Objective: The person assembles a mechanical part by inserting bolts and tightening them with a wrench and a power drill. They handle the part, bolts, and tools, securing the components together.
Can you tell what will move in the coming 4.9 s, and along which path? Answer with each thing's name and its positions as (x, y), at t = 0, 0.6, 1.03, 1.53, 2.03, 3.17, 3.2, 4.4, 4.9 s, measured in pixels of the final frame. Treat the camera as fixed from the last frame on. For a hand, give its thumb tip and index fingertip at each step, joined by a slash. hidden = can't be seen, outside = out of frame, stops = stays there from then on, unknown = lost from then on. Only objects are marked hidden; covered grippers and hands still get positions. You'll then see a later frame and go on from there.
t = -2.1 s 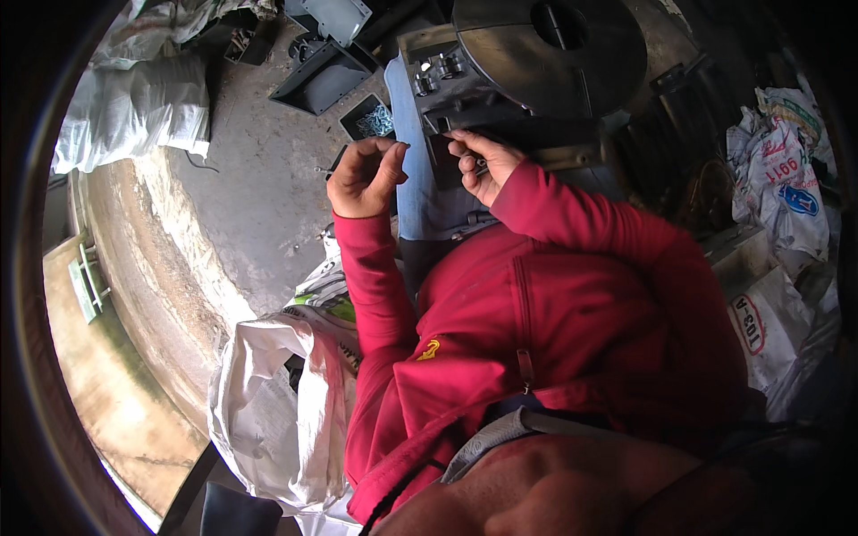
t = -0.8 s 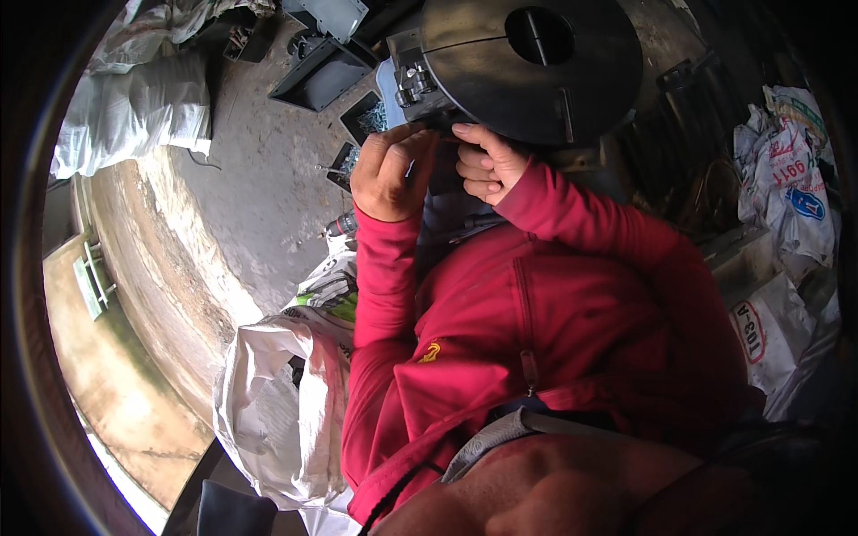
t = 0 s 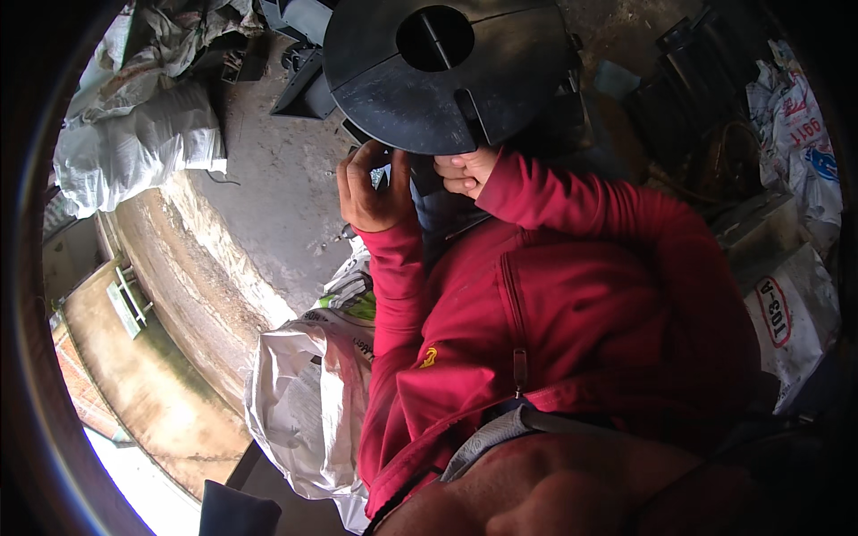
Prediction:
black metal assembly with slotted disc: (453, 88) (446, 91) (448, 85) (449, 86) (459, 76) (477, 65) (475, 63) (474, 67) (467, 63)
left hand: (398, 149)/(380, 146) (390, 144)/(377, 138) (393, 144)/(379, 137) (396, 152)/(382, 148) (400, 144)/(385, 137) (410, 141)/(396, 138) (409, 141)/(395, 138) (473, 230)/(473, 230) (421, 290)/(424, 275)
right hand: (425, 124)/(448, 147) (417, 126)/(446, 153) (420, 126)/(451, 152) (421, 126)/(449, 152) (427, 126)/(443, 145) (432, 128)/(446, 138) (431, 129)/(446, 137) (423, 122)/(469, 143) (427, 127)/(460, 138)

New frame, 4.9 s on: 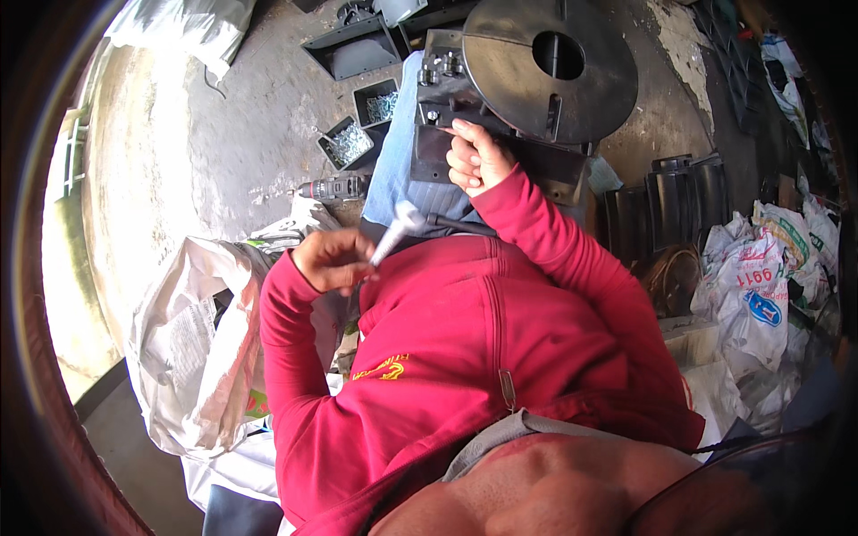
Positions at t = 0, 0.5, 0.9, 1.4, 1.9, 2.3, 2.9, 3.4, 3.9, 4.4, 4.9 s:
silver combination wrench: (390, 239) (454, 173) (456, 170) (410, 158) (456, 168) (406, 169) (430, 162) (459, 165) (389, 160) (519, 219) (520, 207)
left hand: (371, 266)/(379, 254) (458, 175)/(472, 179) (455, 167)/(474, 174) (412, 152)/(415, 176) (455, 159)/(472, 178) (412, 165)/(414, 188) (434, 150)/(441, 173) (454, 148)/(473, 170) (400, 154)/(398, 175) (515, 216)/(535, 201) (519, 207)/(539, 190)
right hand: (456, 124)/(476, 148) (465, 122)/(482, 160) (467, 121)/(484, 161) (463, 122)/(481, 154) (468, 124)/(482, 162) (468, 125)/(471, 151) (472, 125)/(464, 145) (470, 123)/(477, 161) (475, 129)/(462, 146) (562, 164)/(505, 160) (553, 196)/(533, 166)

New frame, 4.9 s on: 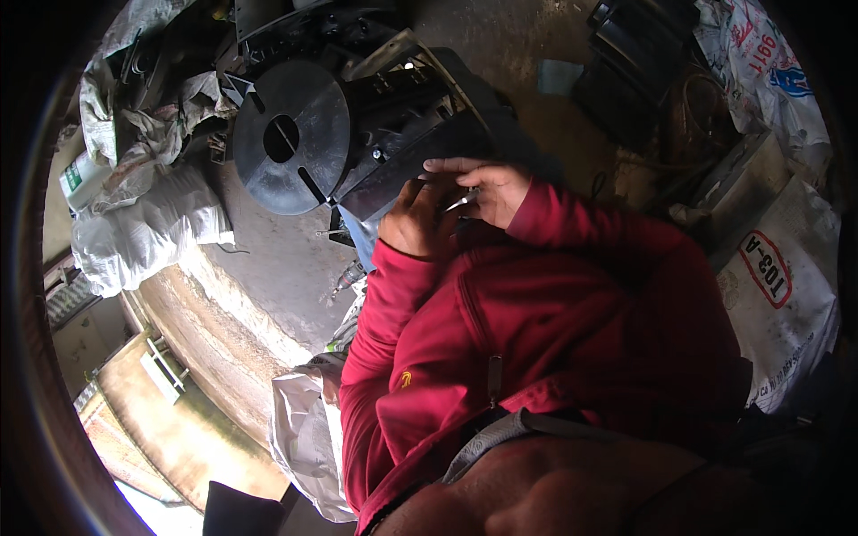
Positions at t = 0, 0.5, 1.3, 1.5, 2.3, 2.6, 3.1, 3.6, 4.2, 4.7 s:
silver combination wrench: (450, 208) (432, 183) (401, 188) (397, 185) (438, 163) (446, 154) (455, 153) (454, 153) (411, 158) (427, 127)
small silver bolt: hidden hidden (454, 123) (456, 120) (440, 118) (441, 116) hidden hidden (434, 119) (445, 110)
left hand: (452, 207)/(452, 182) (444, 179)/(435, 173) (428, 180)/(421, 168) (426, 180)/(417, 166) (436, 135)/(429, 116) (431, 137)/(435, 116) (435, 130)/(441, 111) (435, 129)/(436, 110) (409, 181)/(395, 137) (415, 153)/(415, 103)
right hand: (464, 179)/(429, 170) (462, 169)/(451, 180) (461, 117)/(460, 126) (467, 108)/(460, 122) (464, 104)/(466, 123) (465, 109)/(470, 126) (455, 112)/(457, 129) (449, 111)/(456, 132) (451, 110)/(451, 126) (448, 113)/(461, 128)

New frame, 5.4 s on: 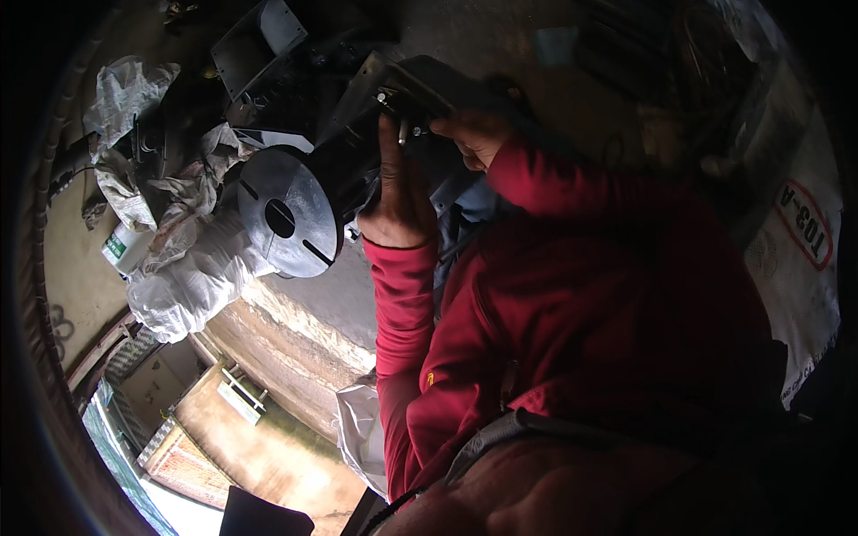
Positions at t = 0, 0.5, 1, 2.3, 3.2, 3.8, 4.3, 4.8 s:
silver combination wrench: (402, 139) (407, 161) hidden hidden hidden (427, 151) stops
small silver bolt: (417, 131) (417, 131) (431, 144) (428, 150) (434, 143) stops
left hand: (398, 172)/(375, 127) (420, 196)/(393, 156) (417, 187)/(414, 138) (413, 188)/(412, 152) (414, 191)/(417, 147) (432, 164)/(403, 143) (418, 202)/(415, 160) (416, 192)/(415, 154)
right hand: (433, 123)/(443, 135) (445, 132)/(460, 148) (449, 135)/(461, 145) (447, 138)/(456, 148) (445, 134)/(462, 146) (447, 133)/(469, 146) (444, 133)/(453, 145) (446, 133)/(458, 145)

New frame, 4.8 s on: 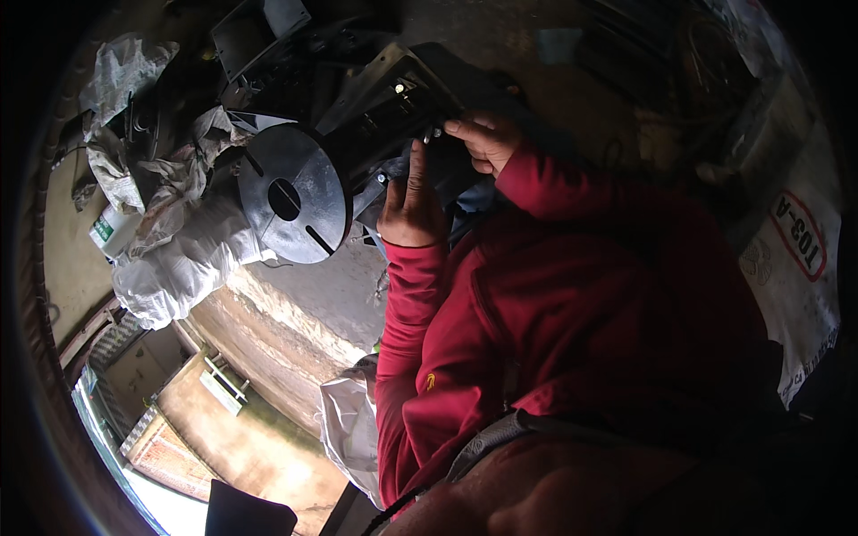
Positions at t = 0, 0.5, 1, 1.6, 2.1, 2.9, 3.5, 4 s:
silver combination wrench: (425, 141) (426, 146) (411, 141) (443, 136) (448, 132) (455, 129) (457, 131) (462, 126)
left hand: (412, 183)/(414, 144) (416, 188)/(412, 147) (408, 190)/(405, 151) (444, 141)/(428, 127) (445, 135)/(428, 132) (443, 134)/(433, 125) (443, 141)/(438, 122) (452, 134)/(441, 124)
right hand: (447, 124)/(458, 137) (446, 122)/(455, 138) (447, 125)/(452, 140) (458, 124)/(464, 137) (459, 123)/(462, 135) (462, 118)/(465, 130) (466, 110)/(473, 122) (469, 103)/(484, 125)

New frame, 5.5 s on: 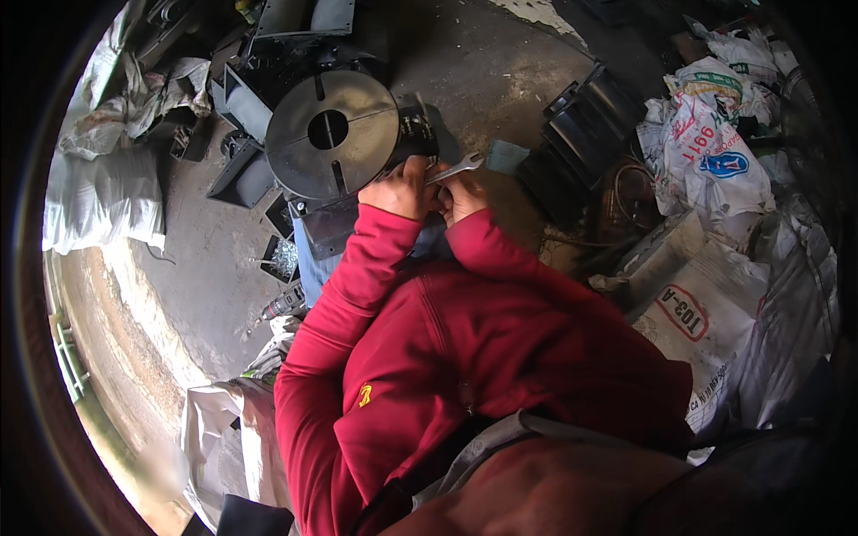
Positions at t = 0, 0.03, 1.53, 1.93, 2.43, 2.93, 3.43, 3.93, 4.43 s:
black metal assembly with slotted disc: (351, 150) (352, 149) (369, 138) (359, 132) (353, 133) (352, 134) (357, 133) (361, 130) (360, 119)
silver combination wrench: (444, 174) (443, 175) (465, 156) (458, 157) (457, 157) (452, 152) (457, 153) (461, 149) (432, 164)
right hand: (447, 168)/(440, 170) (447, 169)/(440, 170) (463, 152)/(460, 149) (454, 155)/(452, 152) (456, 155)/(451, 153) (453, 154)/(449, 153) (455, 152)/(448, 150) (454, 152)/(451, 150) (456, 144)/(450, 147)

